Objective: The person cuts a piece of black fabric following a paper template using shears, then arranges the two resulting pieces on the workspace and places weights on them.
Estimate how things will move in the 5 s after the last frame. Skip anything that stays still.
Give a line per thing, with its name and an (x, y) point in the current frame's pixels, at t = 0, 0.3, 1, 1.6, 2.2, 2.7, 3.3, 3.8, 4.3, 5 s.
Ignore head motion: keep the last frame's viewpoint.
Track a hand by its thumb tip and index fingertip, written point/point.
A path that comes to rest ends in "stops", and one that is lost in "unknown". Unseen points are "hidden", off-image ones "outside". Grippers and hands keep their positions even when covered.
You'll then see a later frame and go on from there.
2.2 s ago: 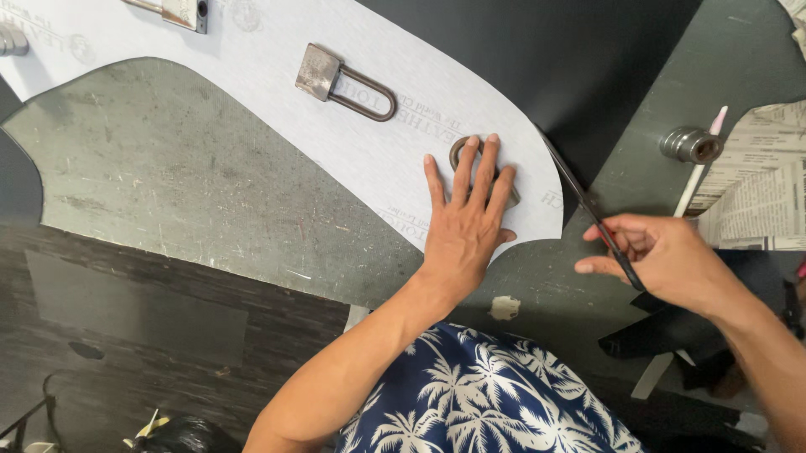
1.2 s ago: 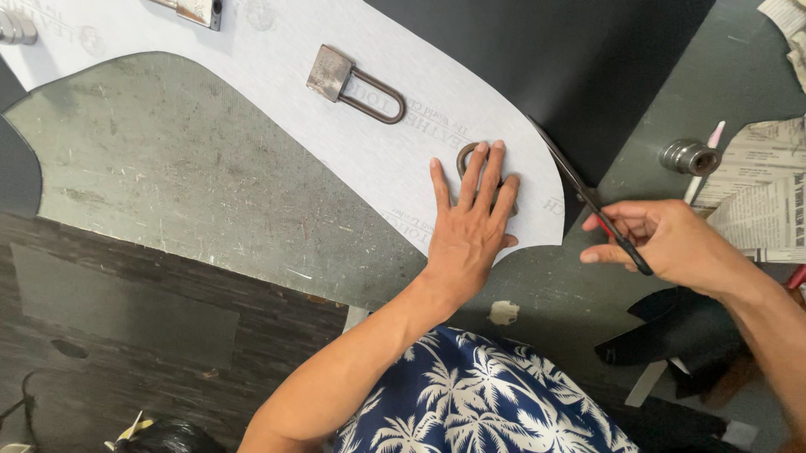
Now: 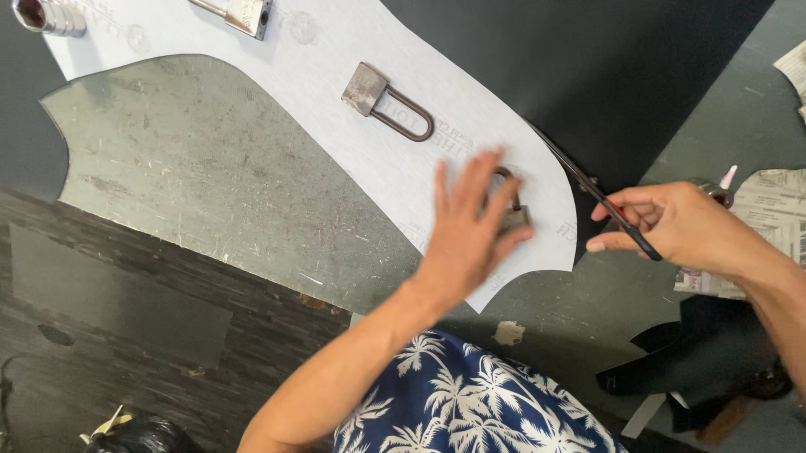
red and black handled shears: (597, 194) (590, 180) (559, 135) (533, 108) (501, 83) (480, 78) (549, 99) (542, 85) (541, 88) (548, 89)
left hand: (534, 231)/(521, 178) (456, 123)/(429, 78) (454, 121)/(422, 67) (457, 119)/(420, 63) (459, 118)/(407, 60) (464, 121)/(415, 63) (396, 74)/(391, 12) (401, 72)/outside (397, 65)/outside (402, 67)/outside
right hand: (588, 247)/(603, 225) (582, 232)/(598, 210) (558, 193)/(578, 168) (533, 172)/(556, 146) (508, 148)/(526, 117) (479, 135)/(497, 109) (542, 155)/(570, 124) (535, 144)/(557, 121) (534, 150)/(550, 127) (547, 151)/(559, 123)

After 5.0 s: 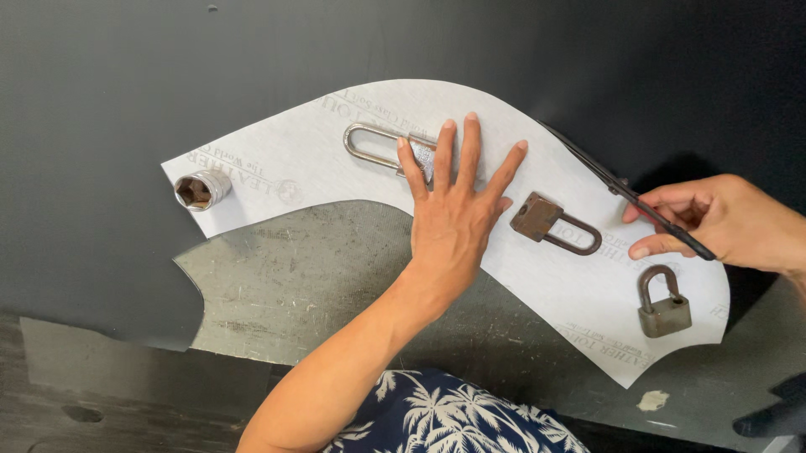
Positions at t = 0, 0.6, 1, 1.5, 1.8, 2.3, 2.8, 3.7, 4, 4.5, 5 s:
red and black handled shears: (626, 193) (618, 164) (605, 141) (597, 112) (594, 98) (582, 81) (562, 60) (494, 61) (446, 71) (383, 85) (337, 110)
left hand: (508, 199)/(525, 143) (516, 208)/(512, 134) (520, 208)/(512, 135) (522, 213)/(476, 137) (523, 213)/(478, 139) (532, 216)/(491, 137) (534, 212)/(498, 136) (281, 181)/(158, 182) (279, 182)/(179, 177) (278, 183)/(179, 181) (282, 182)/(186, 181)
right hand: (634, 255)/(636, 221) (625, 227)/(628, 191) (615, 208)/(617, 167) (623, 177)/(620, 137) (619, 159)/(614, 118) (619, 144)/(601, 92) (590, 125)/(570, 77) (539, 103)/(513, 63) (499, 110)/(483, 76) (428, 131)/(421, 93) (378, 151)/(383, 99)

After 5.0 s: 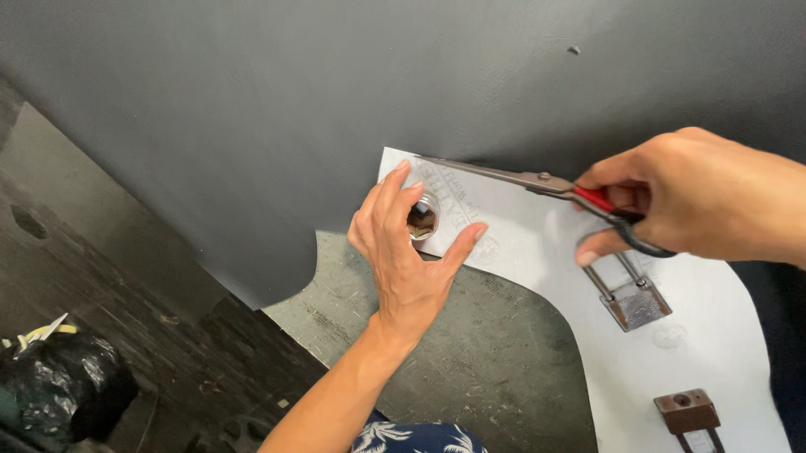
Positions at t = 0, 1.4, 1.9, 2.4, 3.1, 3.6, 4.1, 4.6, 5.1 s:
red and black handled shears: (563, 189) (644, 409) (570, 437) outside outside hidden hidden hidden hidden
rusty brown long-shackle padlock: (691, 423) (691, 423) (691, 423) outside outside stops
silver long-shackle padlock: (625, 289) (625, 289) (656, 351) outside outside stops
chrome hex socket: (422, 218) (467, 227) hidden hidden outside stops
curved white-backed template piece: (670, 349) (670, 349) (670, 349) (670, 349) (615, 375) outside hidden hidden hidden
curved black fabric piece with white backing: hidden hidden hidden hidden hidden hidden (798, 246) outside (725, 205)
left hand: (484, 229)/(416, 186) (478, 221)/(488, 174) (595, 334)/(643, 286) outside outside outside unknown
right hand: (597, 263)/(607, 204) outside/(638, 450) outside outside outside outside outside/(766, 443) outside (745, 373)/(764, 378)

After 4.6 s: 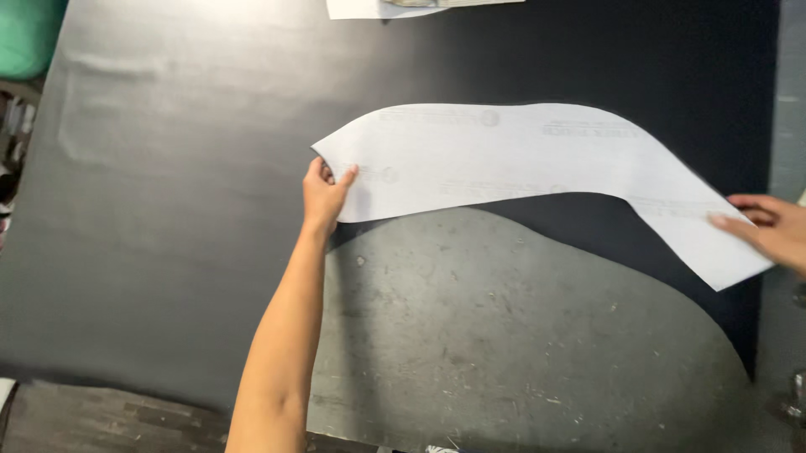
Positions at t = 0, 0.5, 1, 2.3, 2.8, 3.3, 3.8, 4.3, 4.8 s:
curved white-backed template piece: hidden hidden hidden (728, 335) (724, 306) (719, 268) (713, 215) stops
curved black fabric piece with white backing: (535, 151) (567, 193) (562, 250) (543, 288) (537, 285) (533, 271) (518, 320) stops
white-backed fabric roll: hidden hidden hidden (709, 66) (709, 66) (709, 66) outside outside hidden
newspaper sheet with car photos: (441, 4) (441, 4) (441, 4) (441, 4) (441, 4) (441, 4) (441, 4) (441, 4) outside
pointed white fabric piece: (355, 9) (355, 9) (355, 9) (355, 9) (355, 9) (355, 9) (355, 9) (355, 9) outside
left hand: (346, 165)/(337, 156) (309, 207)/(293, 184) (302, 258)/(288, 234) (522, 318)/(506, 285) (524, 314)/(509, 279) (577, 303)/(558, 266) (572, 310)/(554, 272) (562, 333)/(546, 294) (550, 328)/(525, 298)
right hand: (715, 219)/(736, 204) (713, 266)/(740, 261) (736, 320)/(771, 302) (763, 377)/(764, 357) unknown

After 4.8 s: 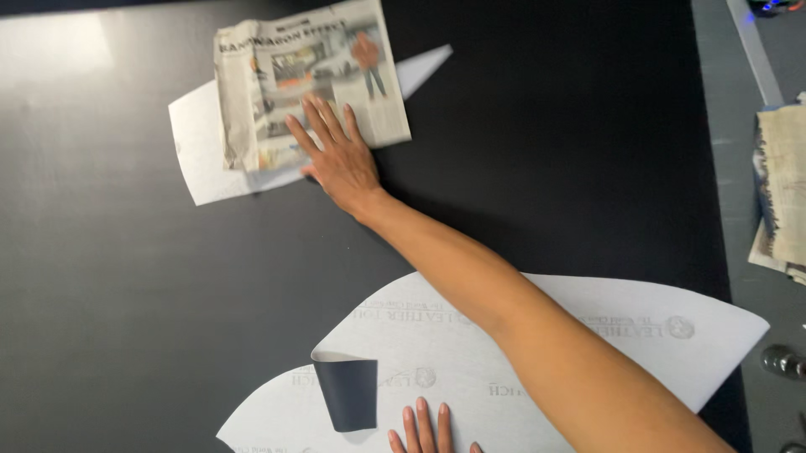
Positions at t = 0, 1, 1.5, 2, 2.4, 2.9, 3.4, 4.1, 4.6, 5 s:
curved white-backed template piece: (554, 333) (542, 393) (558, 377) (548, 355) (548, 355) (548, 355) (564, 373) (546, 386) stops
curved black fabric piece with white backing: (441, 422) (441, 422) (441, 422) (527, 440) (517, 423) outside outside outside outside outside
newspaper sheet with car photos: (312, 86) hidden hidden hidden hidden hidden (405, 252) hidden hidden hidden
pointed white fabric piece: (199, 145) (351, 301) (351, 301) (351, 301) (351, 301) (351, 301) (351, 301) hidden hidden hidden
left hand: (471, 436)/(440, 405) (378, 425)/(370, 394) outside/(348, 437) outside/(401, 441) outside/(398, 433) (408, 452)/(383, 419) outside/(376, 422) outside outside outside
right hand: (299, 178)/(288, 122) (721, 434)/(737, 399) outside outside outside outside outside outside outside outside

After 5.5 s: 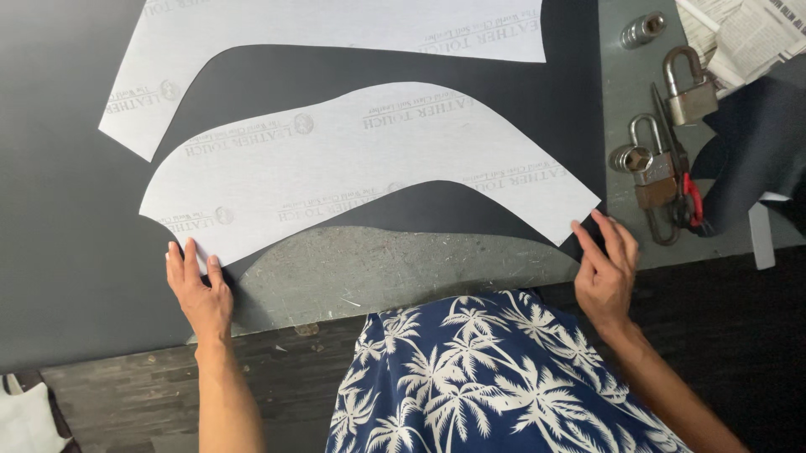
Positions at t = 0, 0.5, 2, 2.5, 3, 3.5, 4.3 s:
rusty brown long-shackle padlock: (657, 206) (657, 206) (657, 206) (657, 206) (657, 206) (657, 206) (660, 151)
right hand: (591, 250)/(578, 226) (586, 248)/(572, 227) (573, 250)/(560, 230) (573, 248)/(560, 229) (578, 249)/(565, 229) (629, 206)/(624, 187) (638, 169)/(669, 137)

